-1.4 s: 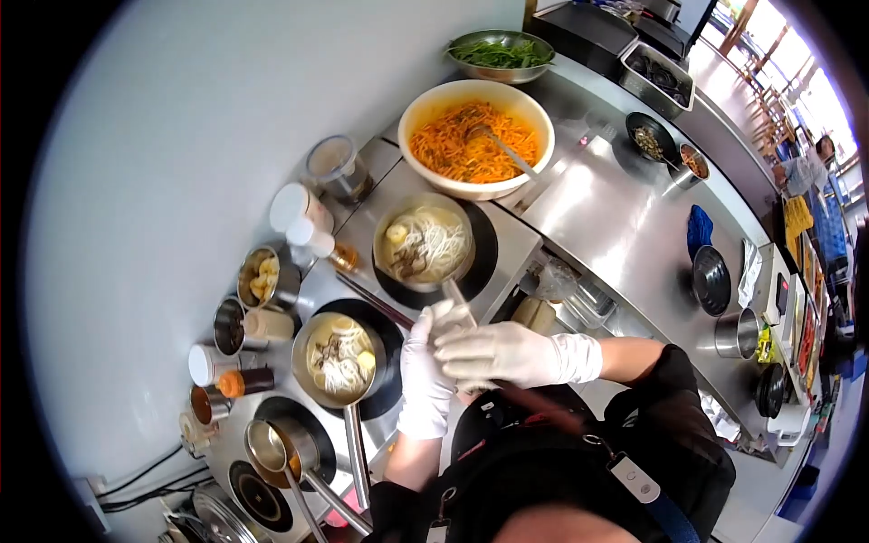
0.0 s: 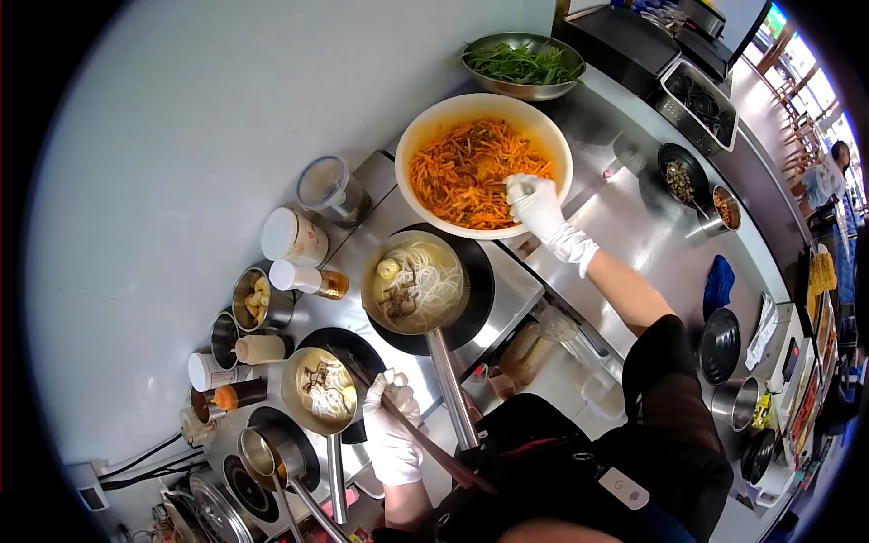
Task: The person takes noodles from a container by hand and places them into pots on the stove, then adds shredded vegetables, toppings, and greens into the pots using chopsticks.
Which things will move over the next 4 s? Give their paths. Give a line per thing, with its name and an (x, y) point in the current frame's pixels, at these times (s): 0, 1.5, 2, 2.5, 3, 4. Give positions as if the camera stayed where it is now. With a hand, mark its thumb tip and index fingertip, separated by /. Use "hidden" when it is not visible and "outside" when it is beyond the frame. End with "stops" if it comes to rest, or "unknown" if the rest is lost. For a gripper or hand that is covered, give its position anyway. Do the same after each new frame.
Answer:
long dark wooden chopsticks: (396, 413) (395, 417) (404, 394) (404, 398) (377, 436) (316, 524)
long metal serving spoon: (508, 183) (479, 157) (512, 178) (531, 162) (531, 162) (323, 361)
spoonful of shredded orange vegetables: hidden hidden hidden hidden (478, 167) (309, 363)
left hand: (382, 377)/(391, 373) (377, 376)/(388, 373) (387, 353)/(399, 352) (388, 354)/(398, 353) (356, 390)/(368, 387) (288, 491)/(295, 489)
right hand: (513, 180)/(509, 184) (497, 192)/(493, 180) (523, 166)/(515, 175) (559, 149)/(548, 156) (572, 149)/(558, 156) (314, 368)/(316, 369)

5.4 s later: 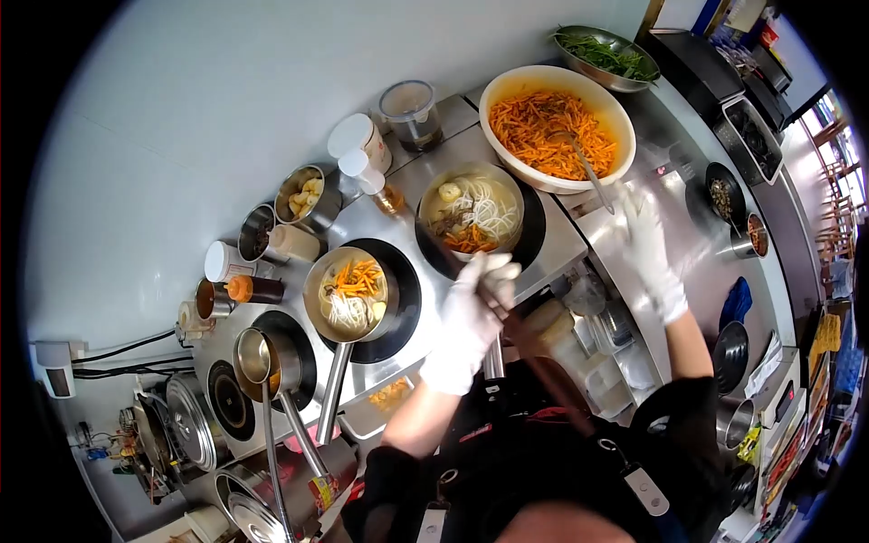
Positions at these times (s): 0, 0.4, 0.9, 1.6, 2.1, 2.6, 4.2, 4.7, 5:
long dark wooden chopsticks: (505, 315) (592, 248) (548, 214) (555, 206) (547, 234) (373, 350) (521, 271) (551, 248) (562, 236)
left hand: (478, 253)/(501, 260) (535, 261)/(527, 256) (507, 341)/(504, 340) (463, 340)/(464, 332) (422, 371)/(424, 363) (338, 408)/(315, 397) (424, 358)/(435, 357) (424, 360)/(433, 359) (493, 336)/(501, 336)
right hand: (616, 229)/(616, 184) (589, 256)/(582, 236) (534, 223)/(526, 211) (548, 208)/(545, 199) (542, 230)/(538, 224) (359, 358)/(352, 348) (564, 265)/(549, 252) (551, 248)/(548, 240) (568, 234)/(566, 228)

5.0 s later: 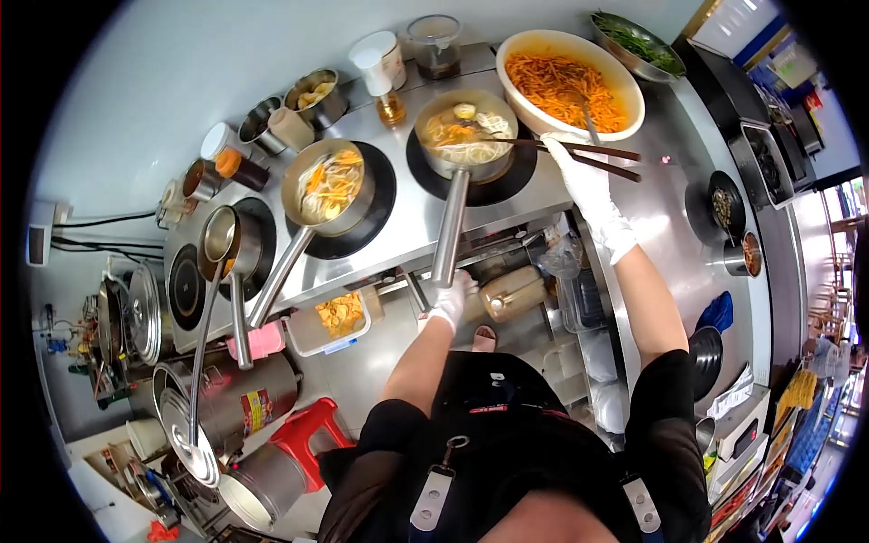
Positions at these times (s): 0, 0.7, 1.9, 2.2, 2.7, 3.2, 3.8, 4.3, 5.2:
long dark wooden chopsticks: (543, 147) (614, 171) (522, 117) (539, 119) (519, 115) (526, 112) (524, 146) (601, 172) (722, 90)
left hand: (458, 270)/(467, 274) (521, 225)/(516, 230) (381, 327)/(390, 327) (370, 316)/(380, 317) (362, 306)/(372, 309) (361, 305)/(370, 309) (369, 275)/(382, 277) (368, 246)/(379, 248) (446, 119)/(448, 123)
right hand: (550, 144)/(549, 140) (610, 170)/(607, 160) (514, 114)/(515, 111) (532, 114)/(534, 114) (514, 111)/(517, 113) (523, 103)/(528, 107) (533, 134)/(529, 135) (644, 185)/(635, 185) (723, 82)/(721, 84)

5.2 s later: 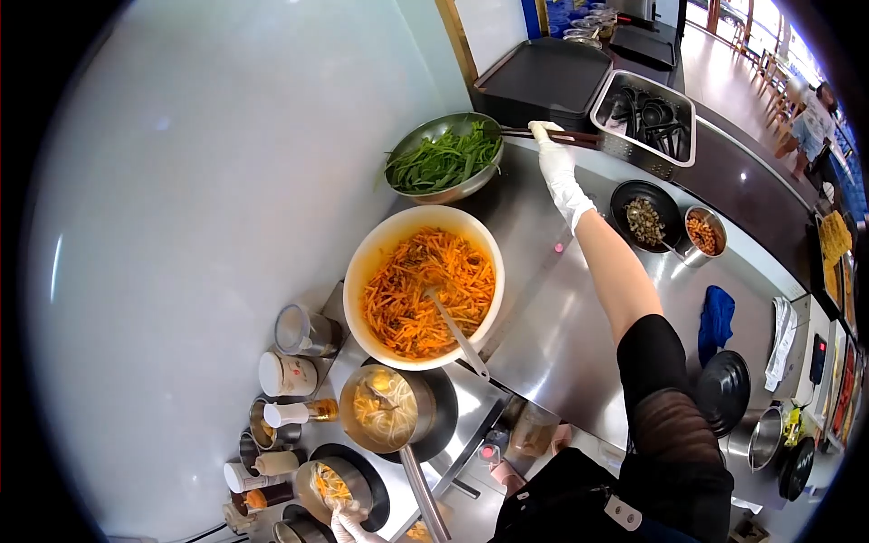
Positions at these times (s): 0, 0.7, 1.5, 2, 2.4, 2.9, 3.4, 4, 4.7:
long dark wooden chopsticks: (539, 134) (547, 133) (511, 140) (527, 104) (505, 73) (505, 26) (251, 304) outside (319, 524)
bunch of leafy green stems: hidden hidden (463, 144) (455, 117) (426, 84) (374, 80) (253, 301) (259, 483) (332, 489)
left hand: (340, 517)/(346, 505) (338, 503)/(342, 493) (346, 501)/(352, 491) (341, 498)/(346, 488) (337, 504)/(342, 493) (332, 516)/(338, 505) outside/(326, 536) outside outside
right hand: (531, 124)/(531, 127) (554, 119)/(549, 124) (499, 132)/(498, 133) (526, 90)/(520, 91) (517, 59)/(509, 60) (500, 7)/(480, 7) (290, 405)/(247, 301) outside (315, 526)/(312, 522)

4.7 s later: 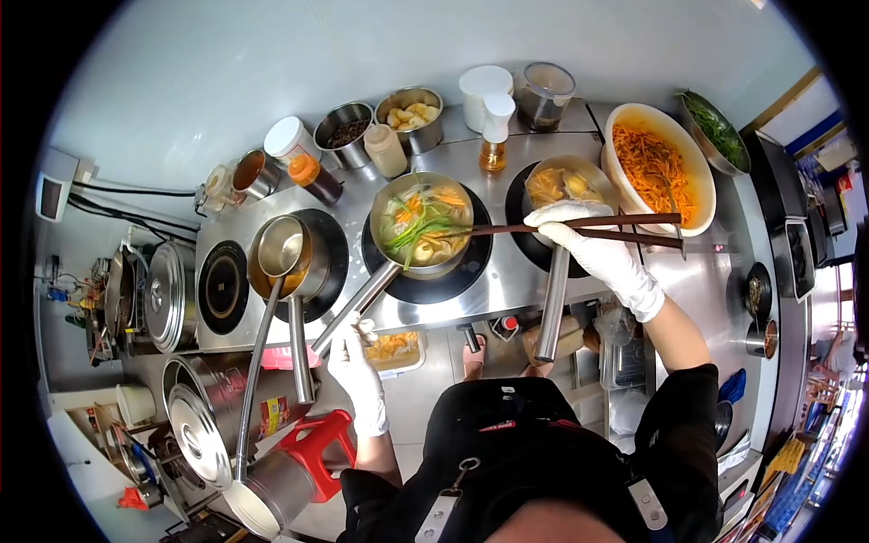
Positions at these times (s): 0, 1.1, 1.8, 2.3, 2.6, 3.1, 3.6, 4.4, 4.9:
long dark wooden chopsticks: (557, 228) (774, 188) (815, 199) (817, 183) (754, 201) (695, 228) (787, 231) (776, 185) (780, 178)
bunch of leafy green stems: hidden (729, 145) (772, 133) (739, 92) (618, 144) (571, 198) stops
left hand: (351, 329)/(355, 315) (572, 240)/(566, 235) (602, 227)/(596, 220) (561, 242)/(557, 229) (509, 264)/(507, 249) (484, 265)/(485, 253) (526, 246)/(525, 238) (554, 248)/(548, 239) (561, 248)/(554, 238)
right hand: (545, 227)/(538, 220) (778, 182)/(775, 180) (821, 198)/(817, 192) (837, 214)/(828, 200) (771, 214)/(765, 209) (691, 226)/(688, 219) (790, 217)/(777, 210) (777, 176)/(775, 176) (782, 171)/(779, 171)

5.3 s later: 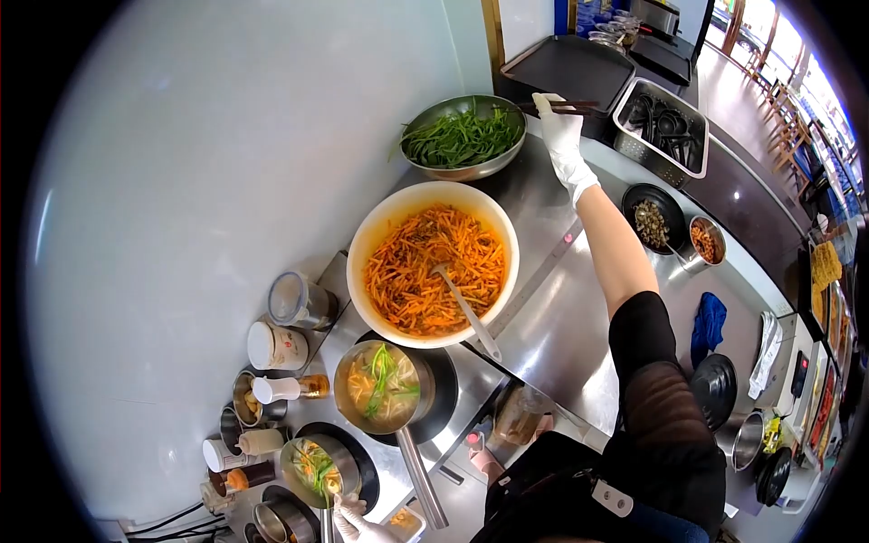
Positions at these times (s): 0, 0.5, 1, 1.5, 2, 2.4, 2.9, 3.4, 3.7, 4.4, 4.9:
long dark wooden chopsticks: (546, 107) (546, 109) (551, 97) (545, 76) (518, 93) (504, 73) (511, 74) (527, 68) (495, 81) (436, 427) (412, 489)
small sprig of leafy greens: hidden (487, 114) (475, 92) (440, 87) (409, 130) (400, 116) (408, 114) (405, 113) (338, 148) (347, 422) hidden
left hand: (341, 506)/(341, 494) (344, 503)/(344, 492) (343, 506)/(344, 495) (341, 522)/(339, 510) (336, 540)/(334, 529) (333, 542)/(330, 530) (332, 539)/(329, 527) (335, 542)/(332, 530) (333, 542)/(331, 530) outside/(327, 537) outside/(323, 542)
right hand: (535, 96)/(536, 98) (535, 96)/(535, 98) (534, 85)/(531, 82) (535, 64)/(528, 61) (497, 81)/(496, 82) (480, 62)/(475, 66) (487, 63)/(485, 68) (501, 58)/(498, 55) (505, 64)/(491, 63) (434, 424)/(428, 419) (404, 488)/(399, 481)

